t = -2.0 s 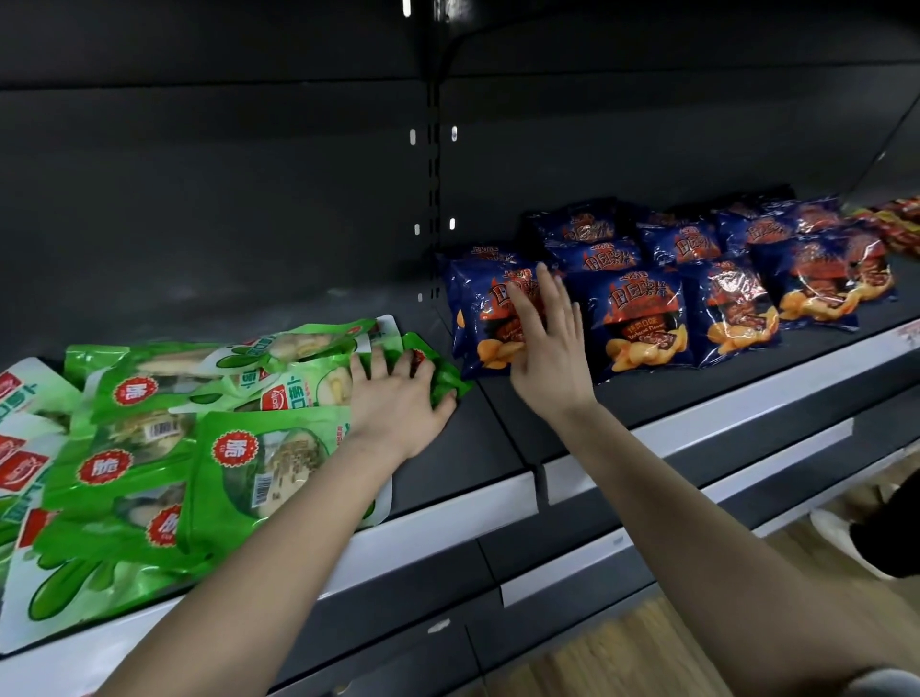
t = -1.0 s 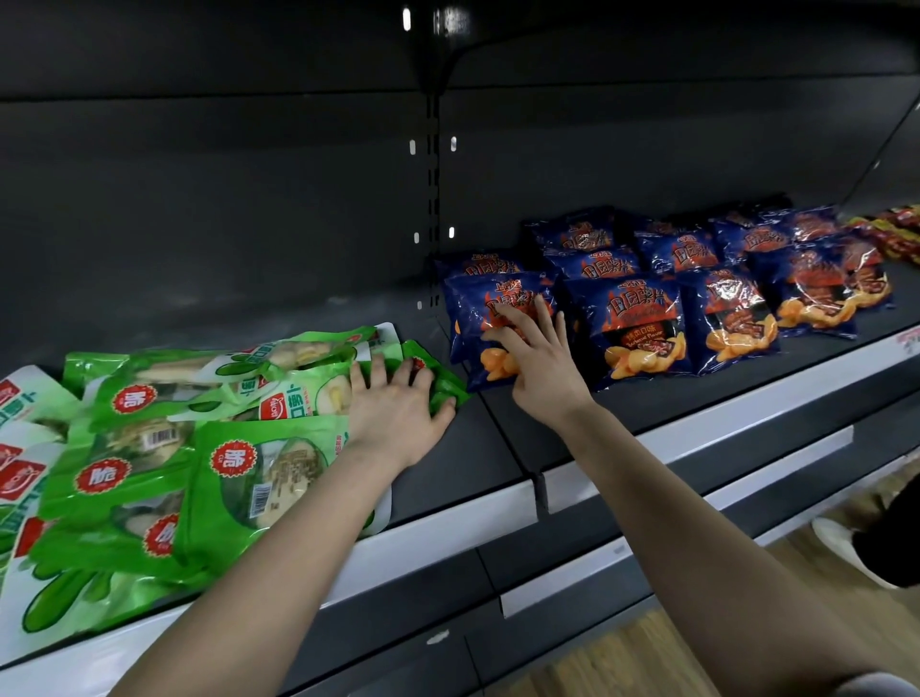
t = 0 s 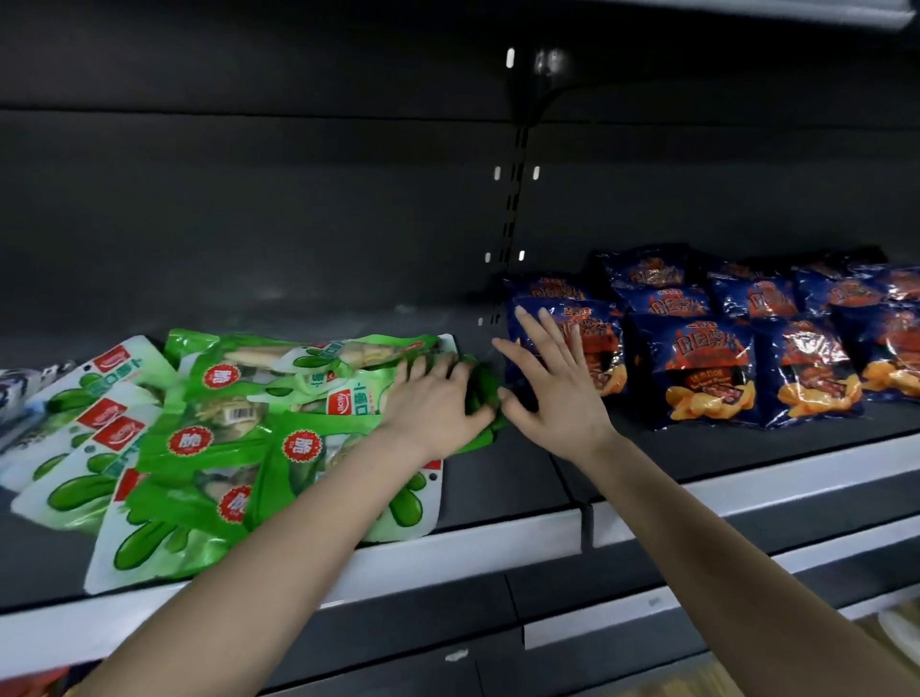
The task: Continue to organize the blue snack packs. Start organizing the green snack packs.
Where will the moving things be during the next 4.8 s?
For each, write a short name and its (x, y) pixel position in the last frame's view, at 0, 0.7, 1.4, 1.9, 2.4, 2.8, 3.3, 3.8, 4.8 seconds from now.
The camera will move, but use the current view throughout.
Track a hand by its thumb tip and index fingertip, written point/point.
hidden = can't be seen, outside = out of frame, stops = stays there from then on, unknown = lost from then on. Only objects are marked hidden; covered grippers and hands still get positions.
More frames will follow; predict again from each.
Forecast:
green radish snack pack: (86, 471) (86, 471) (86, 471) (86, 471) (103, 466) (105, 474) (73, 422) (235, 321) (497, 360)
green radish snack pack: (342, 474) (286, 498) (257, 498) stops
green radish snack pack: (367, 354) (346, 361) (320, 362) (301, 363) stops
green radish snack pack: (263, 364) (230, 366) (174, 373) stops
green radish snack pack: (227, 421) (210, 419) hidden hidden hidden hidden hidden hidden (177, 419)
left hand: (493, 402)/(472, 357) (392, 420)/(388, 377) (244, 436)/(243, 409) (81, 483)/(50, 449) (83, 502)/(34, 432) (84, 483)/(57, 463) outside (127, 223)/(129, 230) (470, 368)/(462, 341)
right hand: (503, 384)/(498, 338) (389, 412)/(396, 372) (311, 366)/(311, 333) (83, 414)/(76, 358) (85, 481)/(100, 403) (93, 462)/(98, 414) (173, 380)/(172, 332) (228, 341)/(240, 302) (517, 358)/(517, 346)

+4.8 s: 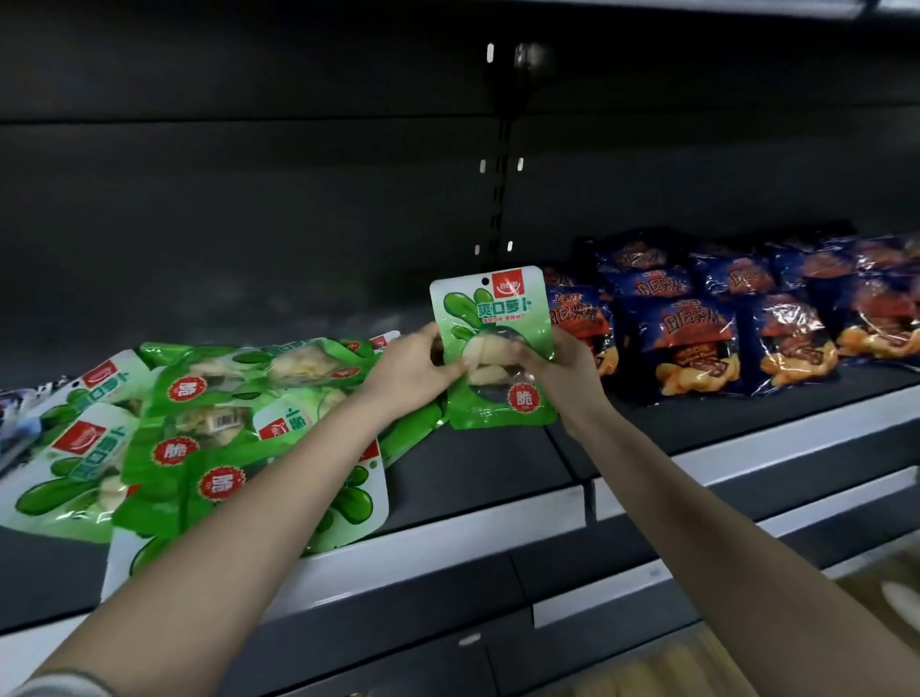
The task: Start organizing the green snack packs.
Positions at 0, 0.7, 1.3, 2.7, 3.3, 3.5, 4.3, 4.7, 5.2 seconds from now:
green radish snack pack: (493, 349) (491, 360) (432, 367) (424, 374) stops
green radish snack pack: (273, 486) (273, 486) (212, 493) (239, 518) (228, 521) (240, 509) (196, 502) (158, 442) (224, 353)
green radish snack pack: (302, 364) (302, 364) (259, 360) (240, 359) (228, 356) (235, 351) (239, 360) stops
green radish snack pack: (213, 424) (213, 424) (213, 424) (157, 430) stops
left hand: (467, 358)/(457, 333) (460, 406)/(421, 376) (398, 396)/(363, 367) (325, 382)/(320, 353) (311, 386)/(302, 355) (300, 372)/(289, 346) (185, 425)/(148, 407) (138, 435)/(105, 419) (151, 320)/(150, 317)
right hand: (512, 346)/(511, 334) (514, 351)/(515, 342) (469, 364)/(475, 332) (353, 397)/(351, 370) (366, 374)/(341, 355) (333, 427)/(278, 415) (235, 447)/(226, 398) (251, 361)/(208, 339) (359, 340)/(295, 258)

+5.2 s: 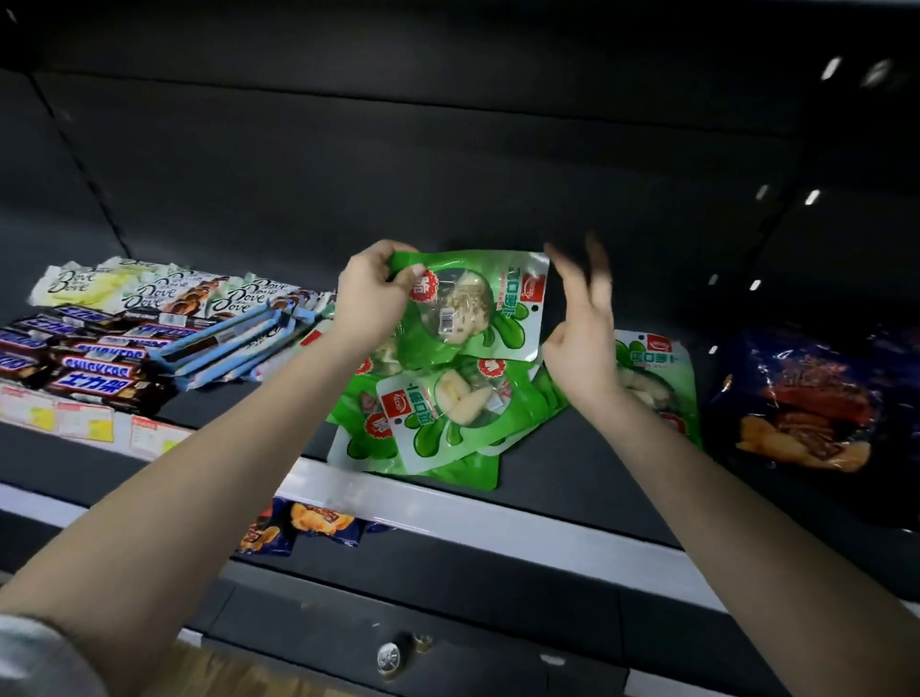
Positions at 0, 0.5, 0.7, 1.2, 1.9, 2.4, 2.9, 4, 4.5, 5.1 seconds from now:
green radish snack pack: (467, 306) (603, 314) (638, 348) (646, 423) (647, 414) (653, 398) (658, 395) (649, 395) stops
green radish snack pack: (454, 318) (454, 318) (454, 318) (454, 318) (454, 318) (454, 318) (454, 318) (454, 318) (455, 325) (486, 388)
left hand: (419, 265)/(418, 262) (530, 297)/(531, 295) (568, 337)/(565, 334) (594, 430)/(584, 360) (562, 386)/(556, 365) (559, 389)/(556, 365) (559, 389)/(556, 365) (431, 363)/(431, 336) (409, 359)/(410, 328) (441, 349)/(429, 311)
right hand: (568, 332)/(545, 242) (615, 357)/(664, 315) (630, 367)/(660, 334) (663, 422)/(635, 399) (618, 432)/(604, 391) (629, 423)/(616, 377) (624, 416)/(618, 393) (467, 369)/(475, 321) (483, 372)/(453, 342) (557, 400)/(513, 408)

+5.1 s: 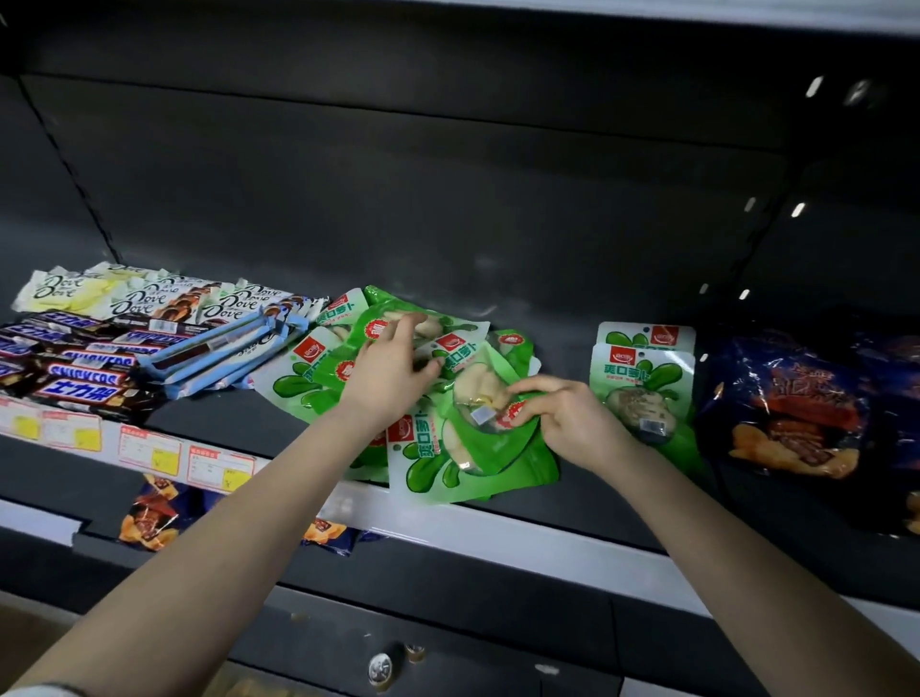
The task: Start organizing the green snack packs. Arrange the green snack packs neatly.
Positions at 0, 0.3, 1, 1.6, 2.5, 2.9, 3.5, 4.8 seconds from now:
green radish snack pack: (482, 395) (487, 395) (524, 421) (643, 452) (635, 452) (634, 439) (637, 431) (650, 438)
left hand: (437, 357)/(425, 318) (450, 367)/(442, 316) (516, 352)/(510, 304) (567, 388)/(575, 365) (564, 409)/(574, 381) (567, 409)/(576, 381) (567, 414)/(589, 394) (379, 376)/(386, 341)
right hand: (552, 408)/(508, 415) (533, 379)/(513, 345) (557, 411)/(559, 372) (686, 441)/(691, 406) (616, 460)/(635, 413) (627, 437)/(641, 394) (632, 434)/(635, 390) (433, 362)/(437, 315)

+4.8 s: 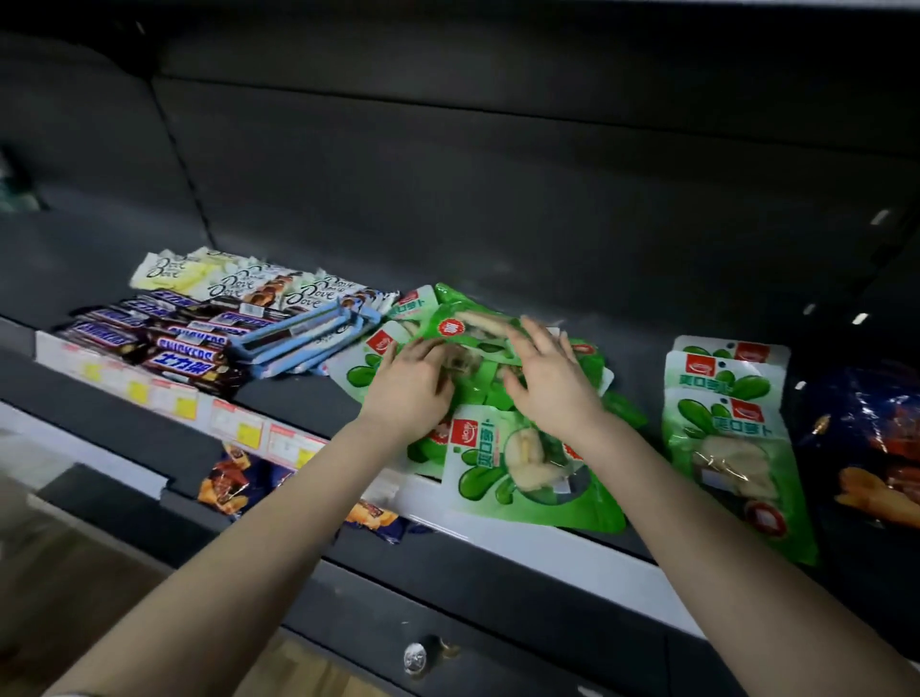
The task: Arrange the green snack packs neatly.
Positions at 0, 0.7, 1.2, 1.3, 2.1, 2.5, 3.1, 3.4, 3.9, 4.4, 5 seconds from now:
green radish snack pack: (532, 464) (532, 464) (512, 486) (510, 487) (527, 428) (530, 385) (698, 436) (727, 480) (716, 491) (713, 492) (738, 493)
left hand: (448, 374)/(456, 340) (427, 368)/(434, 335) (450, 372)/(462, 337) (450, 372)/(462, 337) (478, 387)/(475, 374) (484, 326)/(482, 323) (591, 370)/(600, 343) (593, 389)/(594, 360) (602, 395)/(601, 371) (603, 395)/(602, 371) (561, 377)/(555, 334)
right hand: (502, 365)/(508, 318) (514, 360)/(515, 361) (438, 470)/(439, 431) (441, 468)/(449, 439) (525, 323)/(526, 311) (538, 394)/(576, 304) (716, 437)/(747, 380) (758, 497)/(784, 431) (734, 486)/(740, 425) (690, 493)/(706, 436) (628, 432)/(629, 366)

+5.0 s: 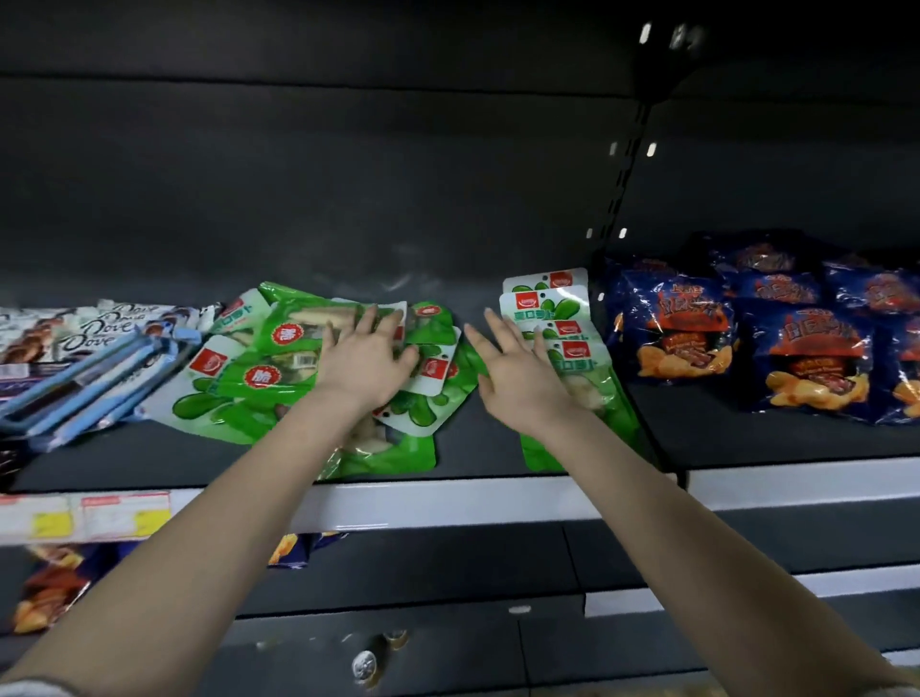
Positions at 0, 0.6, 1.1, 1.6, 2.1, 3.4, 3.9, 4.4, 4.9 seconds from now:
green radish snack pack: (323, 320) (323, 320) (323, 320) (306, 321) (338, 337) (447, 319) (457, 339) (463, 327) (461, 319)
green radish snack pack: (298, 366) (298, 366) (298, 366) (298, 366) (240, 367) (258, 359) stops
left hand: (413, 343)/(397, 304) (351, 357)/(336, 316) (343, 374)/(328, 351) (321, 380)/(297, 344) (325, 366)/(319, 307) (415, 293)/(409, 284) (416, 308)/(429, 299) (413, 338)/(405, 320) (346, 335)/(367, 302)
right hand: (483, 375)/(469, 317) (417, 385)/(390, 338) (396, 349)/(378, 340) (368, 347)/(337, 344) (406, 331)/(388, 343) (452, 410)/(426, 334) (458, 386)/(434, 349) (472, 375)/(448, 332) (435, 357)/(412, 318)

